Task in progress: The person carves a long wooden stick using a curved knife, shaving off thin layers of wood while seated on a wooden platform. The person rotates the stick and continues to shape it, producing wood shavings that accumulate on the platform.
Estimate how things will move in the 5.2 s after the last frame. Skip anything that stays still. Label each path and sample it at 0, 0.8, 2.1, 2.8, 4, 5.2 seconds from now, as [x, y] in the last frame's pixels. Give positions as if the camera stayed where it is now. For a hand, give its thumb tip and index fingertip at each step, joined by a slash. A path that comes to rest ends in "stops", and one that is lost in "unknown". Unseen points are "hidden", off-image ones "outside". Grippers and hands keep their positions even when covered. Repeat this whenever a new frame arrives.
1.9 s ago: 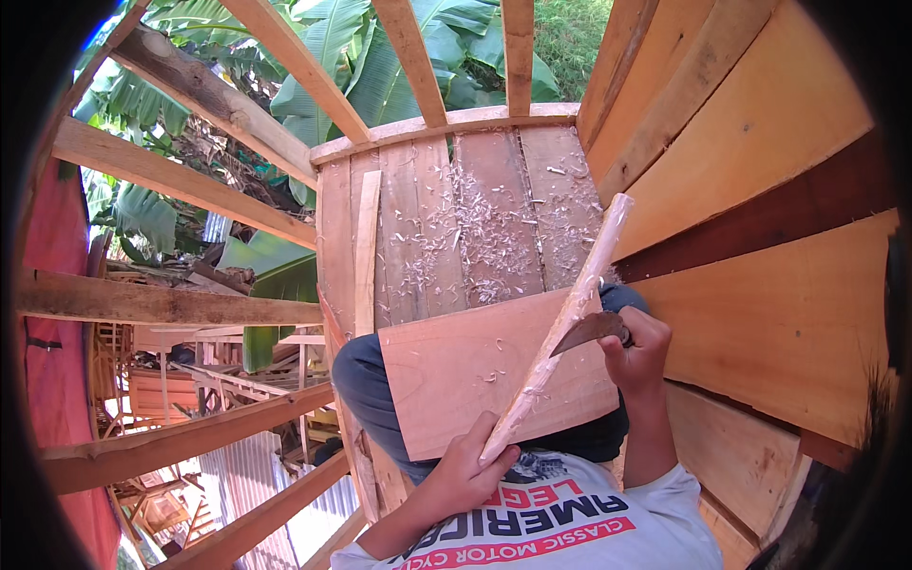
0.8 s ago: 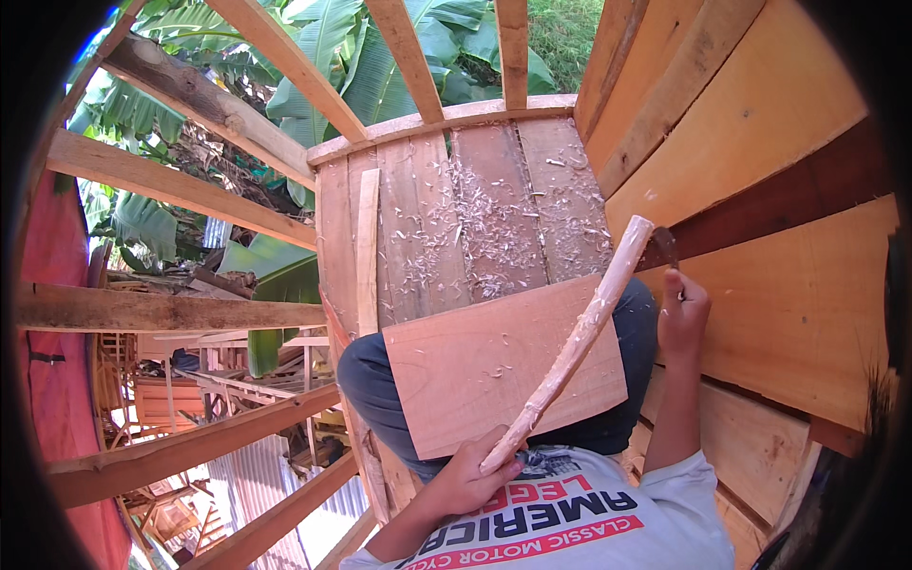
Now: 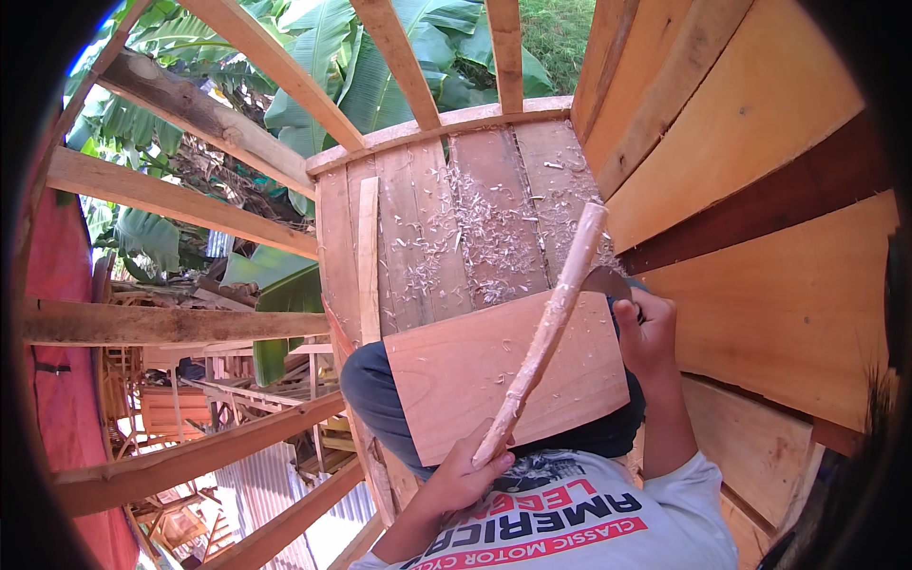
long carved wooden stick: [543, 349] [592, 415] [483, 355] [439, 408] [447, 380] [473, 387]
curved knife: [613, 285] [658, 207] [555, 276] [622, 173] [495, 295] [495, 336]
left hand: [511, 456]/[510, 442] [505, 481]/[497, 455] [460, 447]/[436, 425] [432, 486]/[420, 472] [447, 484]/[444, 471] [454, 479]/[453, 472]
right hand: [615, 298]/[632, 318] [652, 226]/[660, 265] [557, 289]/[606, 299] [547, 244]/[585, 259] [509, 287]/[550, 286] [507, 338]/[545, 333]

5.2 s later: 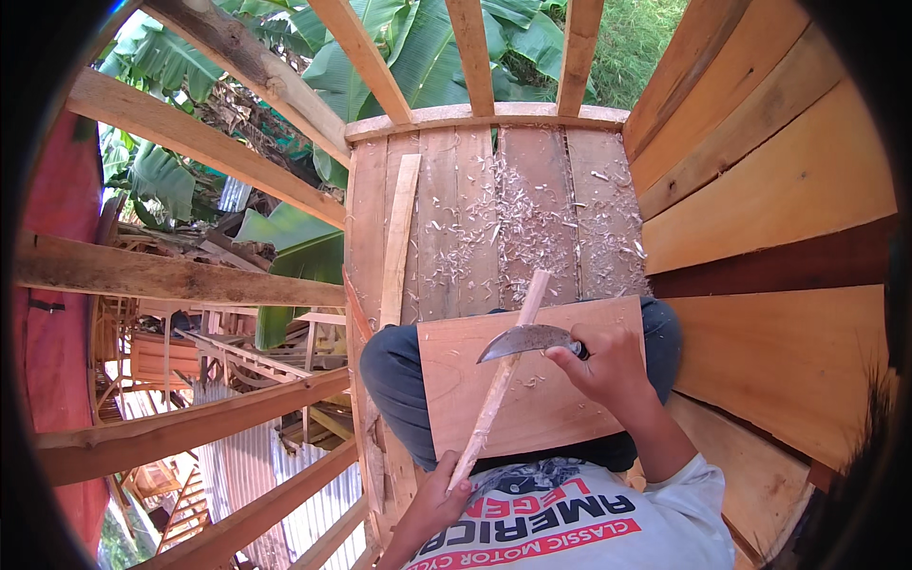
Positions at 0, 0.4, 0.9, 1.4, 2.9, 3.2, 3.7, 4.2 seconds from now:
long carved wooden stick: [499, 385] [505, 406] [493, 396] [472, 405] [454, 391] [497, 357] [523, 355] [513, 343]
curved knife: [537, 338] [663, 198] [546, 313] [697, 189] [656, 223] [594, 296] [609, 278] [584, 292]
left hand: [468, 477]/[464, 467] [461, 487]/[468, 478] [460, 485]/[479, 474] [454, 489]/[470, 481] [437, 478]/[463, 475] [464, 454]/[442, 429] [502, 453]/[467, 423] [490, 440]/[459, 419]
right hand: [551, 343]/[585, 342] [639, 229]/[654, 259] [555, 327]/[600, 320] [668, 224]/[678, 254] [653, 245]/[661, 280] [586, 322]/[573, 330] [569, 324]/[564, 333] [594, 310]/[625, 319]

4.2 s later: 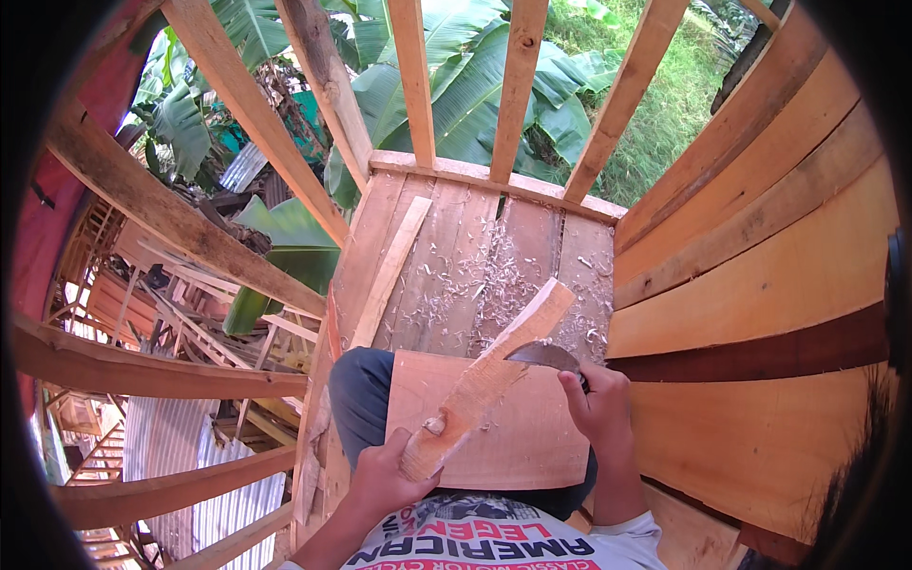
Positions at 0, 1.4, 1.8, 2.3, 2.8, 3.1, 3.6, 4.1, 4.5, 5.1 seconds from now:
long carved wooden stick: [479, 388] [467, 456] [450, 421] [437, 414] [444, 410] [428, 417] [419, 388] [440, 396] [420, 404] [444, 407]
curved knife: [551, 356] [614, 314] [511, 393] [542, 380] [530, 375] [537, 343] [504, 384] [525, 363] [632, 312] [526, 370]
left hand: [438, 470]/[414, 445] [409, 515]/[387, 485] [405, 497]/[382, 470] [397, 497]/[384, 467] [407, 492]/[384, 467] [399, 508]/[377, 482] [396, 469]/[375, 447] [412, 481]/[388, 459] [400, 503]/[387, 469] [417, 504]/[402, 473]
right hand: [558, 372]/[582, 386] [596, 340]/[606, 361] [520, 405]/[549, 415] [551, 393]/[571, 403] [534, 389]/[566, 394] [563, 345]/[585, 363] [512, 398]/[537, 406] [532, 378]/[563, 387] [617, 330]/[617, 358] [531, 385]/[561, 387]

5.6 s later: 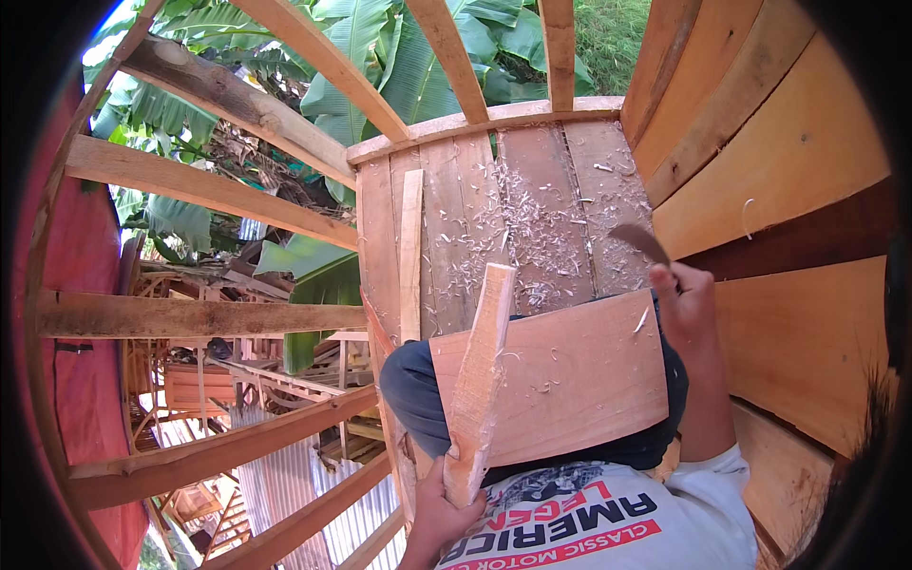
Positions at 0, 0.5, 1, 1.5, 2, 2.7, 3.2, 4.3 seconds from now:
long carved wooden stick: [476, 388] [502, 392] [496, 389] [540, 419] [499, 394] [469, 389] [505, 398] [476, 392]
curved knife: [647, 247] [569, 308] [548, 358] [647, 204] [554, 346] [630, 247] [566, 314] [632, 254]
left hand: [486, 492]/[468, 460] [496, 499]/[482, 466] [492, 493]/[480, 457] [500, 513]/[494, 478] [497, 505]/[488, 462] [485, 502]/[478, 462] [505, 513]/[498, 482] [484, 491]/[469, 462]
right hand: [647, 271]/[664, 293] [583, 325]/[616, 317] [563, 362]/[599, 354] [641, 238]/[658, 268] [566, 360]/[608, 346] [630, 273]/[653, 293] [590, 308]/[624, 316] [631, 282]/[652, 308]

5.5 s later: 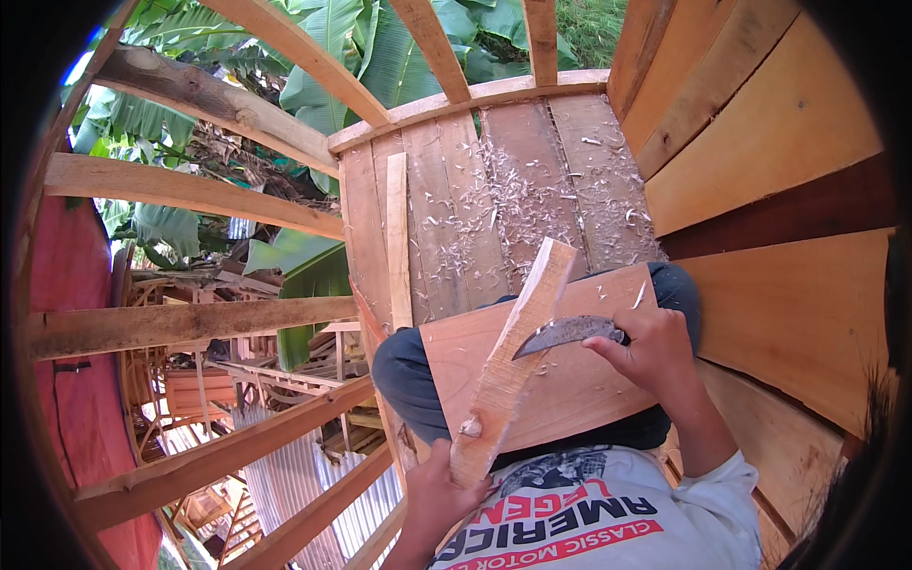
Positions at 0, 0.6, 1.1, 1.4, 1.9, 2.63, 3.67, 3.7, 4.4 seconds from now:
long carved wooden stick: [504, 373] [474, 373] [561, 334] [557, 367] [551, 352] [560, 367] [535, 369] [535, 367] [521, 357]
curved knife: [573, 329] [608, 252] [618, 271] [628, 279] [646, 283] [601, 334] [585, 299] [581, 301] [567, 308]
left hand: [492, 477]/[461, 453] [487, 471]/[446, 461] [543, 447]/[505, 418] [535, 439]/[557, 400] [541, 437]/[539, 421] [542, 462]/[544, 451] [528, 458]/[531, 444] [526, 456]/[528, 443] [515, 447]/[520, 440]
right hand: [592, 335]/[627, 329] [621, 267]/[644, 286] [567, 333]/[571, 340] [576, 342]/[577, 347] [615, 324]/[611, 346] [597, 351]/[636, 337] [586, 317]/[619, 307] [585, 322]/[615, 314] [591, 341]/[603, 324]

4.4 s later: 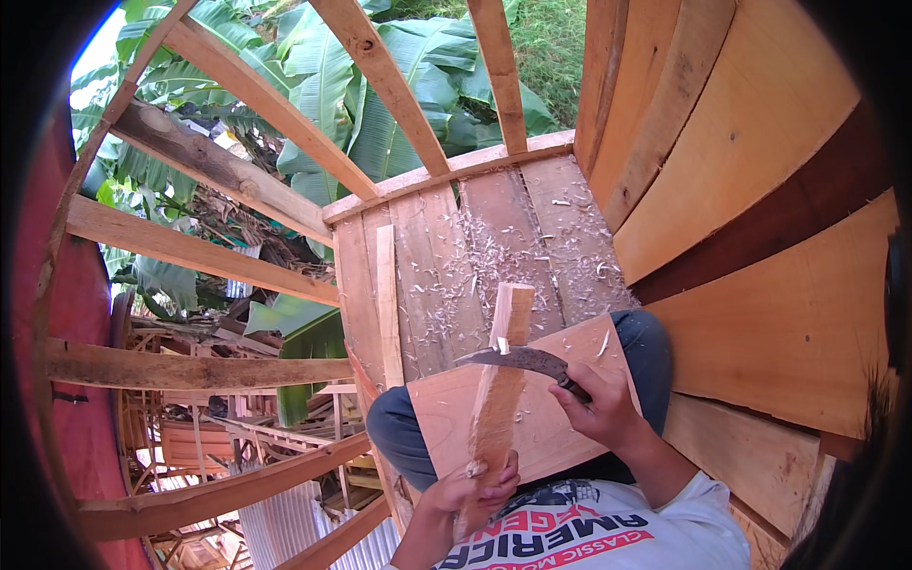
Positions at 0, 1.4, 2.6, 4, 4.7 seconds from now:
long carved wooden stick: [494, 406] [511, 410] [520, 412] [512, 417] [507, 413]
curved knife: [530, 361] [531, 358] [639, 284] [544, 354] [539, 333]
left hand: [492, 484]/[500, 480] [496, 493]/[505, 481] [502, 497]/[511, 487] [502, 510]/[506, 494] [499, 505]/[505, 489]
right hand: [554, 387]/[564, 371] [581, 407]/[566, 383] [617, 361]/[614, 338] [564, 356]/[593, 346] [558, 338]/[585, 327]

